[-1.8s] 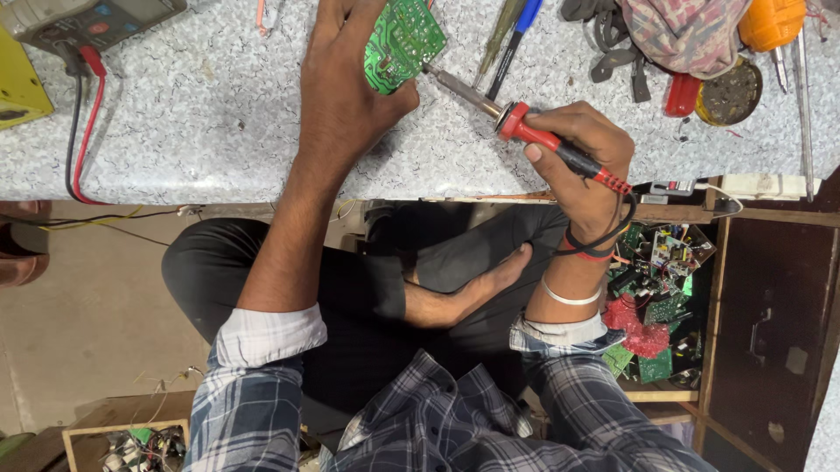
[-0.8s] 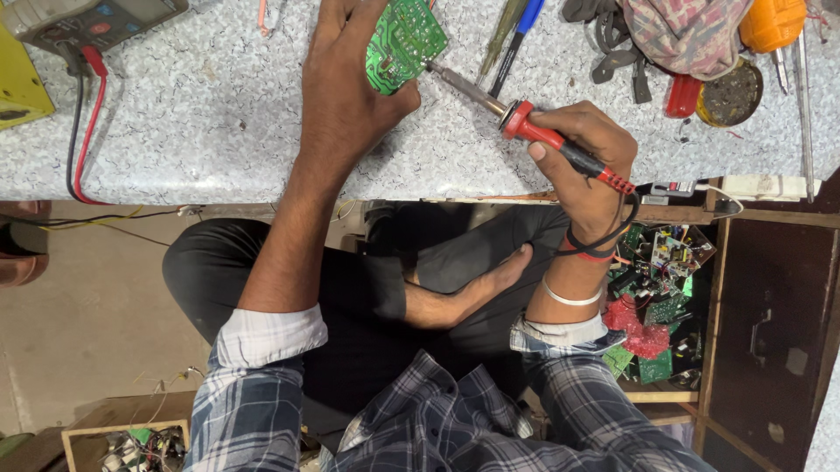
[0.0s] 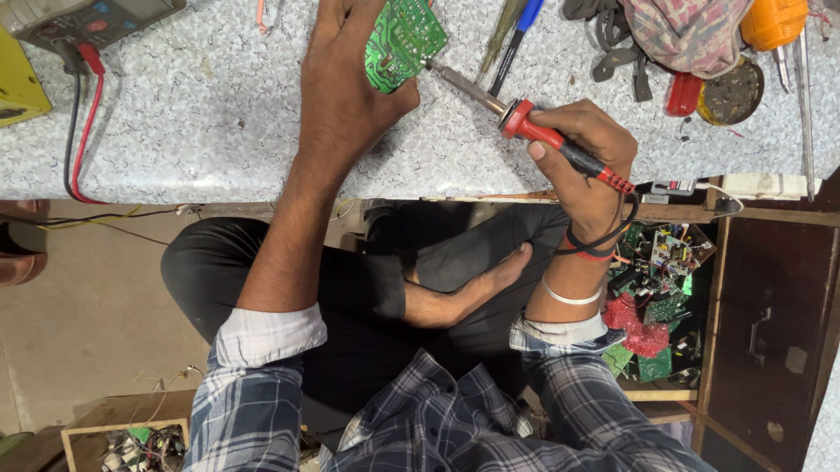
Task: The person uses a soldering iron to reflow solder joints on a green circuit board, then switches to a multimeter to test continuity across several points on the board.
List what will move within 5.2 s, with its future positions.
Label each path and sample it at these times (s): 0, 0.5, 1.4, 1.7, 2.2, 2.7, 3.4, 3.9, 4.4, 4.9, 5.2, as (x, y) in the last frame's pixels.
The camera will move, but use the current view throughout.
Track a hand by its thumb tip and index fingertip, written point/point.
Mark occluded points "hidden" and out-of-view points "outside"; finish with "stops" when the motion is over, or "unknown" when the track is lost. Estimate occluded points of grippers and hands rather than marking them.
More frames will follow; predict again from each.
red and black soldering iron: (526, 123) (524, 127) (532, 119) (541, 113) (539, 117) (533, 123) stops
left hand: (410, 78)/outside (408, 78)/outside (404, 75)/outside (425, 94)/(404, 1) (415, 77)/outside (418, 73)/outside stops
right hand: (529, 145)/(539, 116) (526, 148)/(536, 120) (537, 140)/(545, 114) (547, 132)/(554, 109) (544, 136)/(553, 113) (536, 144)/(547, 117) (532, 143)/(541, 117) (526, 149)/(535, 121) (534, 144)/(544, 118) stops

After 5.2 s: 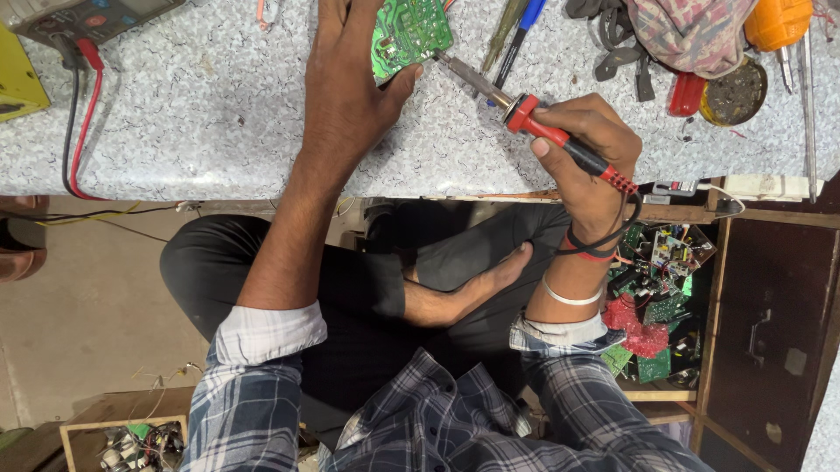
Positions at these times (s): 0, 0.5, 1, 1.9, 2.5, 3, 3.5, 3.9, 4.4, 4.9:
green circuit board: (408, 31) (408, 32) (410, 31) (407, 31) (409, 32) (422, 40) (419, 40) (422, 43) stops
red and black soldering iron: (530, 119) (529, 121) (533, 117) (531, 120) (531, 120) (554, 110) (540, 115) (542, 109) (536, 109) (534, 114)
left hand: (425, 73)/outside (426, 74)/outside (431, 76)/outside (427, 75)/outside (428, 75)/outside (424, 84)/outside (426, 84)/outside (431, 92)/(413, 5) (441, 97)/(419, 7) (442, 98)/(417, 9)
right hand: (531, 143)/(544, 116) (531, 147)/(543, 118) (534, 141)/(546, 114) (532, 143)/(545, 116) (530, 144)/(543, 117) (557, 130)/(565, 106) (542, 134)/(553, 108) (540, 132)/(553, 99) (532, 135)/(547, 102) (533, 140)/(546, 110)

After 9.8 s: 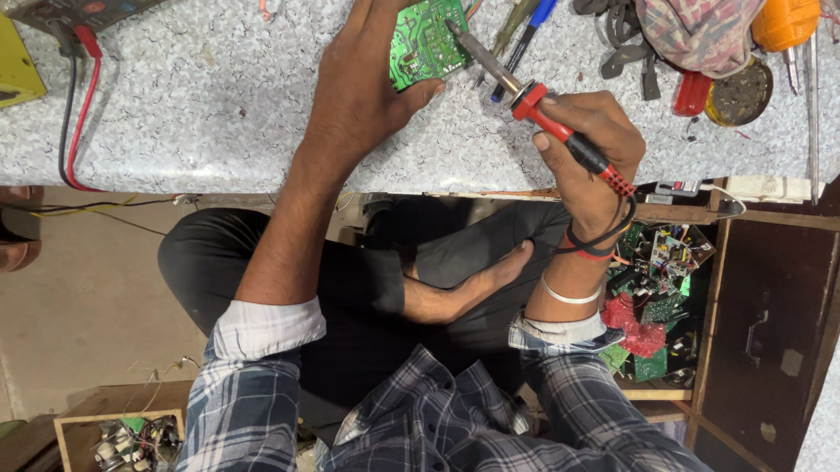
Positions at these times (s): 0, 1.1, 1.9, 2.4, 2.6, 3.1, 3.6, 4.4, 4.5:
green circuit board: (428, 42) (427, 41) (435, 39) (434, 31) (439, 35) (443, 38) stops
left hand: (443, 90)/outside (442, 91)/outside (434, 89)/outside (430, 72)/(407, 0) (438, 78)/outside (438, 83)/outside (432, 80)/outside (436, 85)/outside (436, 85)/outside

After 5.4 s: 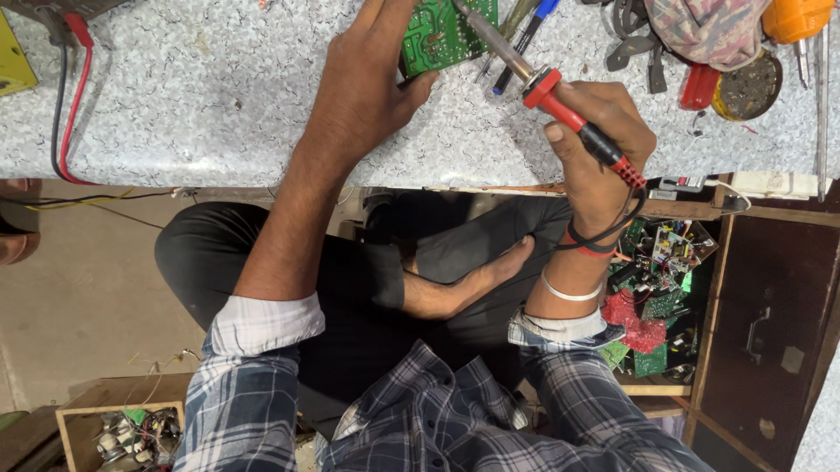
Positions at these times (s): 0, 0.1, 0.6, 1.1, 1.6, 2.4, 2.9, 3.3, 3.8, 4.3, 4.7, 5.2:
green circuit board: (448, 29) (447, 28) (448, 28) (448, 28) (447, 28) (448, 28) (449, 29) (450, 29) (450, 29) (445, 28) (421, 22) (415, 21)
red and black soldering iron: (550, 97) (550, 98) (549, 98) (546, 99) (547, 98) (546, 100) (542, 104) (544, 102) (547, 100) (572, 109) (789, 181) (757, 149)
left hand: (439, 76)/outside (439, 77)/outside (437, 75)/outside (437, 76)/outside (438, 77)/outside (437, 75)/outside (439, 78)/outside (439, 78)/outside (439, 79)/outside (433, 80)/outside (411, 72)/outside (404, 73)/outside
right hand: (540, 131)/(562, 90) (539, 131)/(562, 89) (539, 130)/(563, 90) (539, 131)/(560, 90) (540, 130)/(561, 91) (539, 132)/(561, 93) (538, 130)/(557, 95) (539, 129)/(556, 94) (542, 125)/(559, 91) (582, 129)/(589, 99) (821, 192)/(809, 178) (785, 152)/(777, 147)

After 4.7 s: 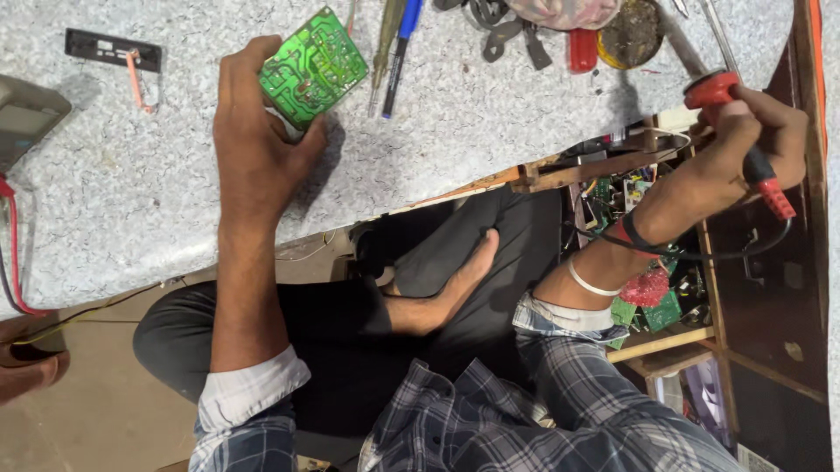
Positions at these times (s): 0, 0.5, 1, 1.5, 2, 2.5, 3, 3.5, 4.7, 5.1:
green circuit board: (312, 71) (307, 71) (326, 72) (338, 69) (338, 72) (346, 69) (347, 69) (349, 69) (334, 74) (335, 73)
red and black soldering iron: (718, 104) (676, 82) (588, 96) (561, 80) (444, 109) (451, 110) (452, 110) (458, 103) (448, 109) (442, 114)
left hand: (325, 115)/(277, 52) (319, 118)/(269, 53) (339, 111)/(290, 50) (354, 116)/(300, 38) (356, 113)/(294, 47) (362, 109)/(299, 38) (360, 110)/(301, 41) (360, 110)/(305, 44) (350, 112)/(303, 48) (351, 115)/(306, 50)
right hand: (751, 105)/(737, 95) (701, 78)/(696, 74) (637, 92)/(593, 107) (605, 79)/(562, 94) (447, 127)/(457, 98) (453, 133)/(462, 102) (457, 133)/(464, 102) (467, 123)/(472, 95) (449, 129)/(454, 104) (444, 132)/(449, 108)

